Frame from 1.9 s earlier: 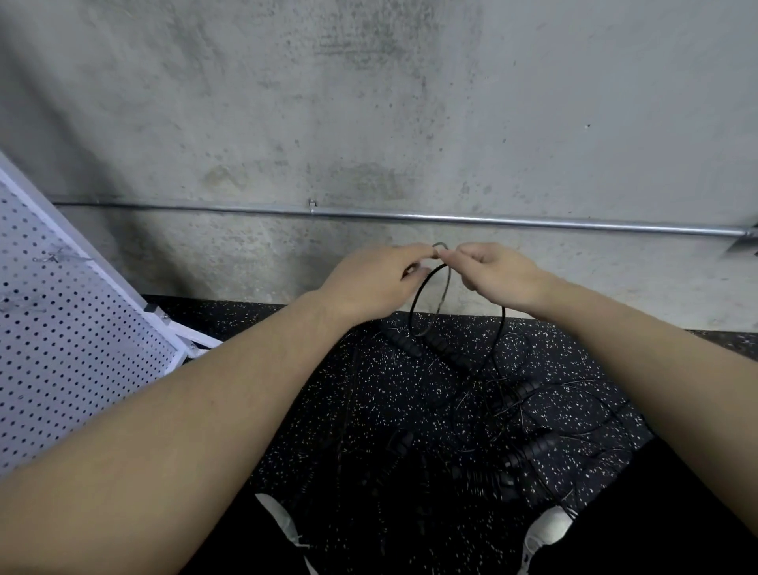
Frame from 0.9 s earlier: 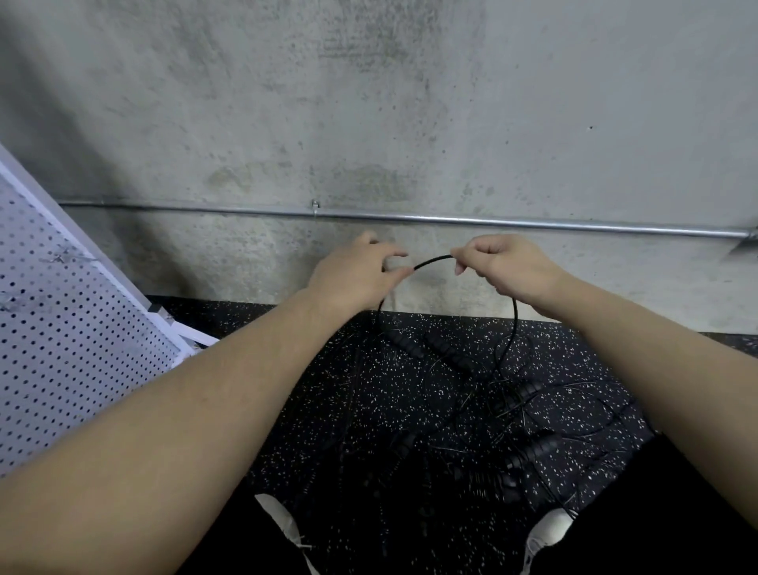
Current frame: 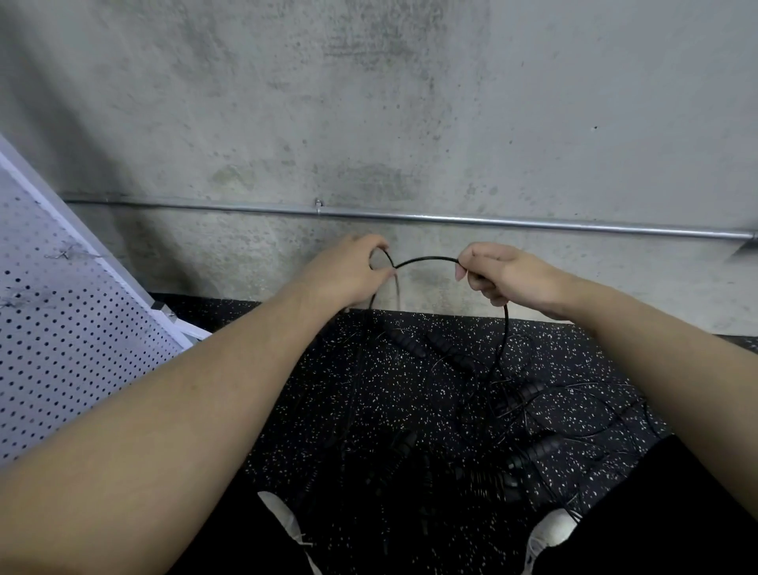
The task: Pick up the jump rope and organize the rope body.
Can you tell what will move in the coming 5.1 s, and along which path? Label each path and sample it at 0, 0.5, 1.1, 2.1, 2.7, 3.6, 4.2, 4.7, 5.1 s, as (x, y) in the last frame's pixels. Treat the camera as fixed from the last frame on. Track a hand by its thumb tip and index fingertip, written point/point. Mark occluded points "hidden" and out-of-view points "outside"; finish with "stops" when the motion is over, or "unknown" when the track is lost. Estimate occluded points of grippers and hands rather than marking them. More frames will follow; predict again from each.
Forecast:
black jump rope with foam handles: (415, 260) (450, 272) (444, 251) (512, 283) (566, 316) (549, 294) (533, 302) (579, 304) (593, 308)
left hand: (396, 263)/(389, 245) (452, 275)/(441, 295) (426, 242)/(424, 242) (477, 278)/(470, 283) (571, 322)/(546, 340) (547, 302)/(543, 295) (546, 253)/(533, 286) (565, 307)/(561, 301) (584, 304)/(587, 321)
right hand: (461, 261)/(457, 282) (459, 274)/(454, 292) (495, 270)/(482, 286) (561, 323)/(560, 326) (563, 324)/(563, 320) (586, 296)/(574, 312) (602, 300)/(584, 326) (615, 308)/(595, 321) (614, 307)/(593, 320)

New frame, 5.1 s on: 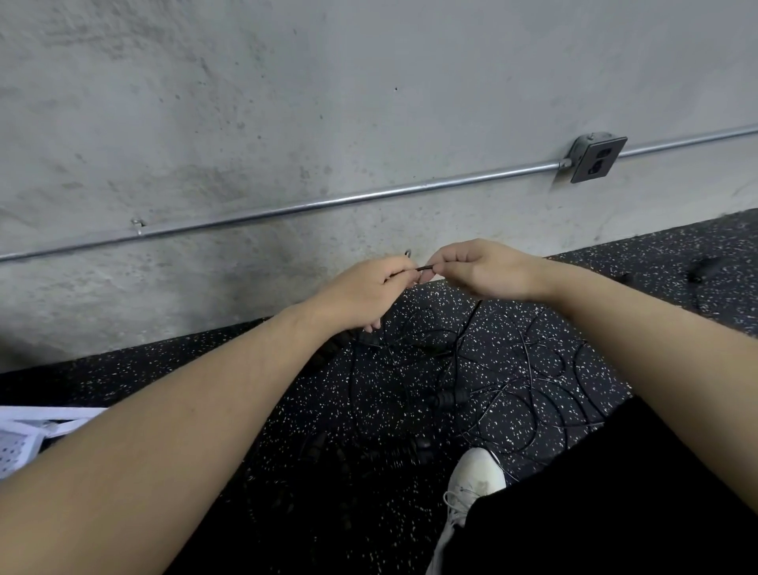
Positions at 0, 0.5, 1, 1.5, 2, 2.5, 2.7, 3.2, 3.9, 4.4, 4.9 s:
black jump rope with foam handles: (419, 269) (345, 299) (406, 256) (348, 318) (392, 358) (411, 359) (420, 332) (418, 351) (422, 350) (421, 334) (430, 363)
left hand: (410, 268)/(418, 283) (349, 218)/(359, 231) (412, 249)/(407, 270) (366, 223)/(370, 240) (461, 290)/(449, 284) (456, 280)/(458, 304) (444, 247)/(454, 268) (459, 272)/(469, 286) (466, 278)/(473, 291) (449, 248)/(455, 255) (488, 307)/(492, 318)
right hand: (435, 264)/(422, 281) (448, 285)/(445, 302) (437, 253)/(427, 272) (459, 270)/(451, 287) (459, 234)/(445, 244) (480, 283)/(461, 280) (456, 323)/(443, 323) (460, 248)/(467, 277) (485, 297)/(464, 292) (467, 276)/(462, 304) (485, 233)/(469, 258)

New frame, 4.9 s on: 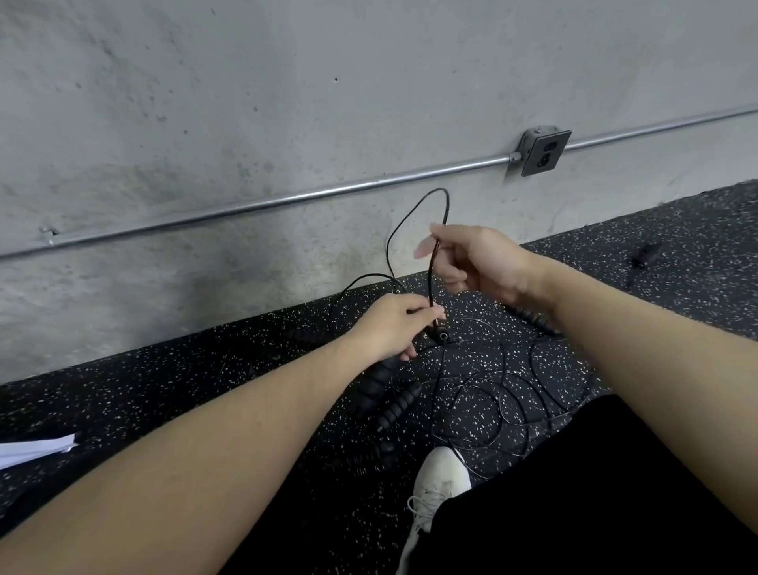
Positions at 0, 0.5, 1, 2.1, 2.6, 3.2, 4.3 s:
black jump rope with foam handles: (381, 370) (397, 333) (390, 362) (393, 357) (399, 373) (408, 339) (362, 334)
left hand: (439, 307)/(444, 318) (418, 249)/(428, 259) (437, 298)/(440, 291) (430, 283)/(433, 278) (447, 307)/(454, 315) (427, 242)/(440, 250) (367, 232)/(376, 228)
right hand: (431, 232)/(416, 258) (433, 314)/(428, 320) (433, 242)/(442, 279) (433, 255)/(438, 292) (450, 216)/(427, 245) (424, 296)/(425, 316) (371, 310)/(373, 298)

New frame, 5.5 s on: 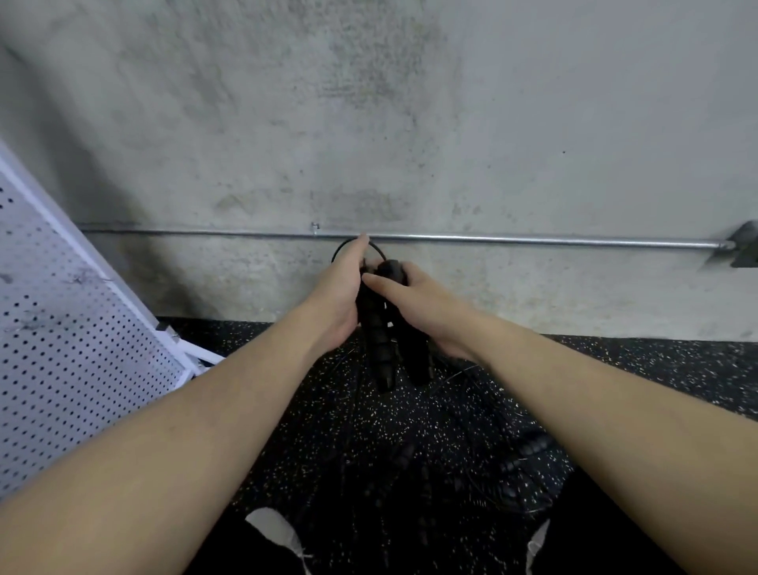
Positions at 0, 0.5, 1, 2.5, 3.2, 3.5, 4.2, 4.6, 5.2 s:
black jump rope with foam handles: (393, 326) (412, 285) (405, 286) (420, 286) (432, 289) (430, 267) (384, 230) (400, 220) (386, 217)
left hand: (370, 239)/(386, 261) (408, 234)/(436, 263) (420, 267)/(430, 284) (420, 276)/(435, 298) (429, 298)/(446, 285) (427, 286)/(433, 246) (401, 229)/(397, 234) (425, 248)/(420, 249) (407, 229)/(403, 241)
right hand: (361, 274)/(370, 274) (405, 230)/(404, 237) (426, 233)/(422, 258) (480, 218)/(488, 248) (481, 219)/(496, 246) (494, 212)/(491, 234) (432, 253)/(425, 274) (423, 267)/(424, 285) (440, 270)/(463, 296)

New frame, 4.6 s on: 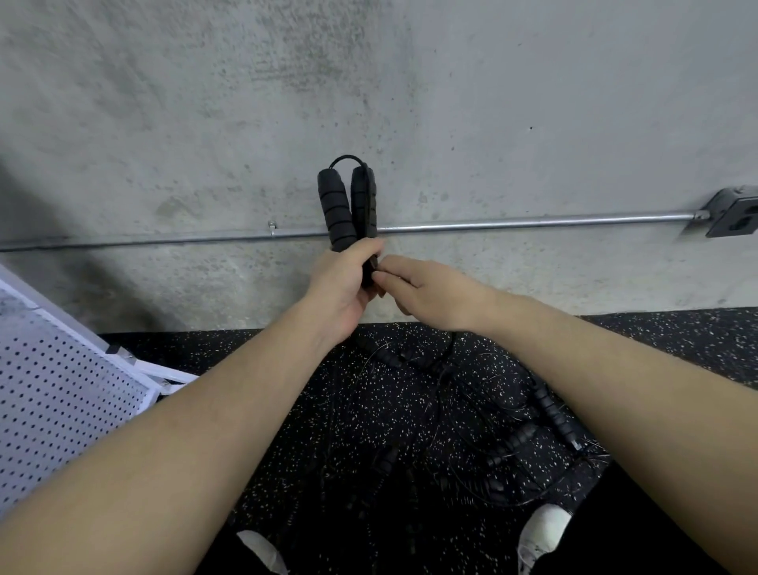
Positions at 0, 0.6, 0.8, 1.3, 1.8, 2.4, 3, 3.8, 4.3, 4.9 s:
black jump rope with foam handles: (351, 219) (334, 217) (341, 210) (370, 223) (434, 300) (417, 348) (380, 274) (399, 234) (380, 234) (393, 245)
left hand: (384, 247)/(378, 249) (361, 229)/(359, 242) (365, 225)/(363, 235) (374, 246)/(393, 246) (413, 340)/(425, 334) (395, 373)/(388, 349) (390, 307)/(373, 281) (386, 238)/(416, 254) (353, 238)/(367, 250) (371, 248)/(387, 260)
right hand: (381, 271)/(383, 292) (400, 273)/(427, 300) (405, 272)/(441, 299) (427, 268)/(446, 287) (447, 291)/(455, 302) (388, 315)/(400, 325) (379, 276)/(391, 294) (386, 254)/(395, 283) (388, 241)/(389, 286) (386, 298)/(434, 308)

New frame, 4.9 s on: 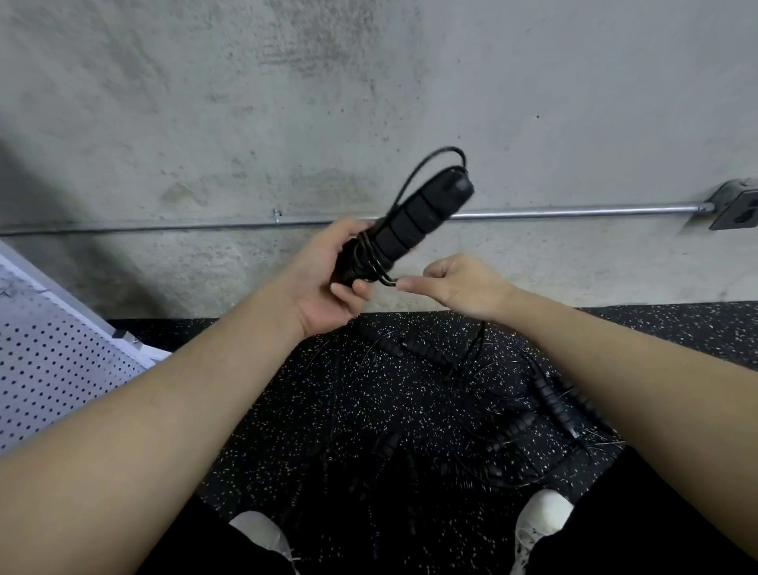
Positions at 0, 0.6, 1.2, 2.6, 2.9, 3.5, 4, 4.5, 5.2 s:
black jump rope with foam handles: (400, 230) (439, 342) (411, 322) (405, 229) (382, 222) (387, 218) (430, 304) (415, 326) (404, 286)
left hand: (378, 233)/(394, 246) (427, 314)/(418, 303) (416, 294)/(416, 296) (395, 226)/(404, 250) (371, 220)/(378, 237) (367, 222)/(388, 237) (411, 298)/(409, 292) (415, 326)/(416, 298) (415, 284)/(418, 275)
right hand: (392, 283)/(440, 294) (417, 301)/(425, 296) (387, 273)/(399, 301) (398, 248)/(398, 254) (401, 246)/(422, 269) (418, 267)/(427, 294) (431, 283)/(439, 291) (413, 290)/(412, 299) (427, 278)/(423, 295)

